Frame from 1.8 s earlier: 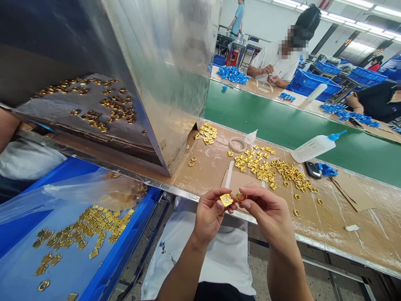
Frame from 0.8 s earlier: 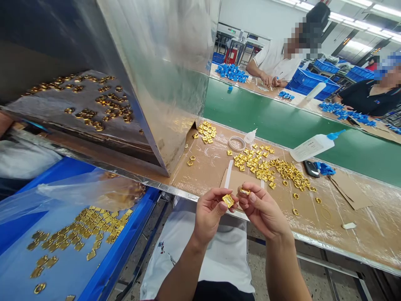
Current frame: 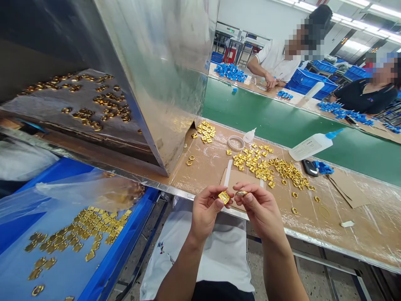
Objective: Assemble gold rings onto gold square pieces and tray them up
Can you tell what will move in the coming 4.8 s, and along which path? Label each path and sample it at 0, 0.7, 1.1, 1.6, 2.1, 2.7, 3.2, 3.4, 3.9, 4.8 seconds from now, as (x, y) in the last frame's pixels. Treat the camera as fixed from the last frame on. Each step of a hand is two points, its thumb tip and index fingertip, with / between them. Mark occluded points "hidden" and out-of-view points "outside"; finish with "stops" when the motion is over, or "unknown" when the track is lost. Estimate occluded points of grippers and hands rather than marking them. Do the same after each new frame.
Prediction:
gold square piece: (224, 197) (230, 199) (231, 198) (228, 196) (231, 198) (238, 208) (237, 211) (230, 208) (219, 208) (224, 209)
gold ring: (241, 194) (234, 195) (232, 195) (230, 194) (234, 197) (238, 202) (237, 205) (232, 203) (225, 206) (229, 208)
left hand: (223, 201)/(227, 190) (235, 203)/(231, 192) (236, 202)/(232, 192) (236, 200)/(231, 193) (236, 201)/(231, 192) (234, 200)/(240, 202) (240, 215)/(237, 203) (229, 210)/(231, 207) (220, 198)/(222, 212) (225, 200)/(231, 202)
right hand: (244, 194)/(240, 194) (236, 195)/(232, 193) (234, 195)/(229, 197) (232, 193)/(229, 200) (237, 198)/(235, 185) (235, 205)/(234, 206) (239, 207)/(235, 208) (234, 210)/(236, 205) (233, 205)/(228, 201) (233, 202)/(225, 205)

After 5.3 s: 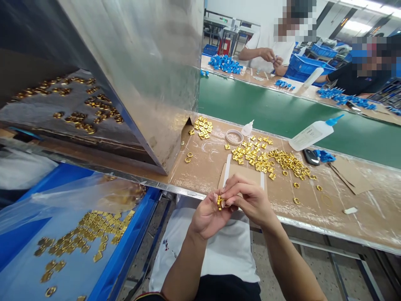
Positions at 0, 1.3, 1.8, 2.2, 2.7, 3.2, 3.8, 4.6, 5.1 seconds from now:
gold square piece: (219, 203) (211, 202) (212, 205) (214, 207) (213, 206) (217, 209) (219, 210) (215, 208) (213, 209)
gold ring: (223, 202) (216, 201) (216, 204) (218, 206) (218, 207) (223, 210) (225, 211) (219, 209) (218, 209)
left hand: (221, 191)/(224, 198) (216, 187)/(212, 200) (217, 194)/(216, 195) (218, 197)/(217, 198) (213, 197)/(217, 196) (218, 199)/(223, 199) (225, 202)/(222, 200) (220, 192)/(216, 198) (217, 198)/(216, 199)
right hand: (225, 201)/(221, 203) (218, 199)/(213, 199) (219, 201)/(217, 207) (219, 204)/(220, 210) (218, 206)/(220, 212) (224, 209)/(226, 215) (224, 207)/(227, 216) (218, 205)/(222, 214) (219, 206)/(221, 214)

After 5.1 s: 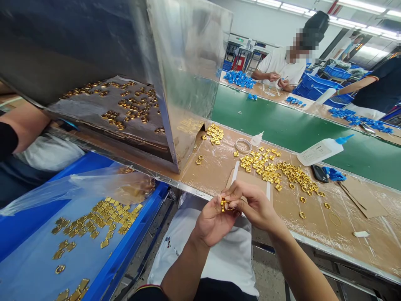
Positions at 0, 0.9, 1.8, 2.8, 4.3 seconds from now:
gold ring: (228, 206) (227, 208) (225, 206) (225, 201) (222, 200)
left hand: (228, 196)/(225, 198) (224, 198)/(222, 198) (222, 197)/(223, 194) (224, 187)/(226, 194) (222, 190)/(221, 192)
right hand: (230, 202)/(230, 211) (229, 205)/(230, 215) (226, 201)/(222, 204) (228, 204)/(229, 208) (224, 204)/(222, 199)

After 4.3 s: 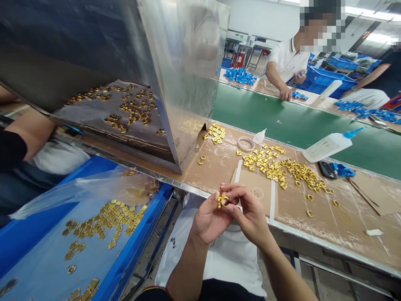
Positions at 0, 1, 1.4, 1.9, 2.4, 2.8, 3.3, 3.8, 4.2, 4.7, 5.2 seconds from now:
gold square piece: (219, 202) (220, 201) (220, 202) (222, 196) (227, 195) (230, 198) (230, 199) (228, 206) (234, 205) (234, 203) (242, 199)
gold ring: (224, 201) (226, 201) (225, 201) (227, 196) (232, 195) (235, 198) (233, 202) (231, 206) (233, 211) (234, 210) (242, 206)
left hand: (225, 190)/(224, 192) (227, 188)/(221, 200) (228, 190)/(224, 195) (227, 186)/(224, 191) (231, 187)/(233, 191) (227, 185)/(237, 194) (231, 199)/(232, 199) (230, 201)/(240, 217) (230, 204)/(241, 207) (229, 206)/(239, 202) (245, 224)/(241, 197)
right hand: (227, 205)/(225, 199) (229, 205)/(228, 204) (228, 205)/(228, 209) (228, 199)/(229, 200) (227, 200)/(232, 187) (231, 202)/(235, 189) (237, 203)/(239, 192) (230, 215)/(235, 194) (233, 208)/(229, 198) (232, 208)/(233, 202) (240, 203)/(238, 200)

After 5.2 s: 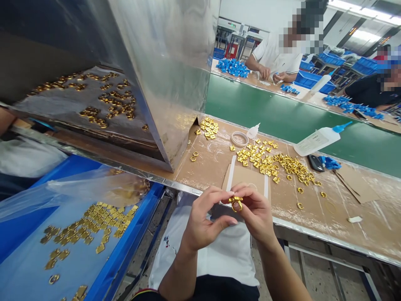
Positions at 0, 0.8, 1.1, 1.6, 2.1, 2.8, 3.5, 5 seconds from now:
gold square piece: (236, 199) (234, 204) (220, 202) (216, 201) (224, 199) (218, 205) (221, 206) (214, 211)
gold ring: (237, 206) (235, 207) (224, 197) (222, 200) (230, 204) (222, 200) (225, 201) (220, 209)
left hand: (240, 225)/(236, 197) (236, 216)/(239, 208) (224, 205)/(224, 202) (223, 200)/(218, 205) (223, 196)/(230, 202) (226, 210)/(223, 208) (226, 213)/(224, 211) (215, 204)/(213, 213)
right hand: (234, 203)/(233, 199) (235, 200)/(228, 196) (233, 203)/(222, 200) (227, 205)/(226, 199) (229, 207)/(225, 203) (224, 202)/(222, 199) (229, 211)/(224, 215) (225, 201)/(219, 206)

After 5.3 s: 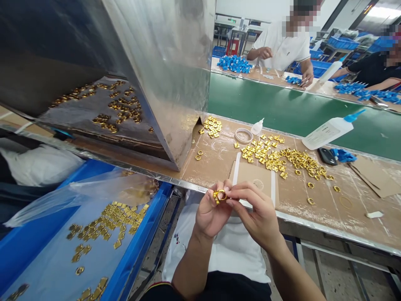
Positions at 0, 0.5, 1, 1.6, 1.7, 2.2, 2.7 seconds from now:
gold square piece: (216, 198) (215, 198) (215, 199) (217, 198) (217, 198) (219, 203) (226, 207)
gold ring: (221, 195) (221, 195) (220, 197) (222, 196) (222, 197) (225, 201) (232, 205)
left hand: (215, 189)/(217, 202) (216, 190)/(217, 199) (215, 190)/(217, 200) (219, 192)/(217, 201) (219, 192)/(217, 201) (220, 195)/(220, 207) (228, 200)/(226, 209)
right hand: (227, 200)/(224, 199) (225, 199)/(222, 202) (226, 197)/(224, 207) (228, 198)/(226, 209) (229, 198)/(225, 210) (229, 207)/(228, 211) (236, 222)/(241, 193)

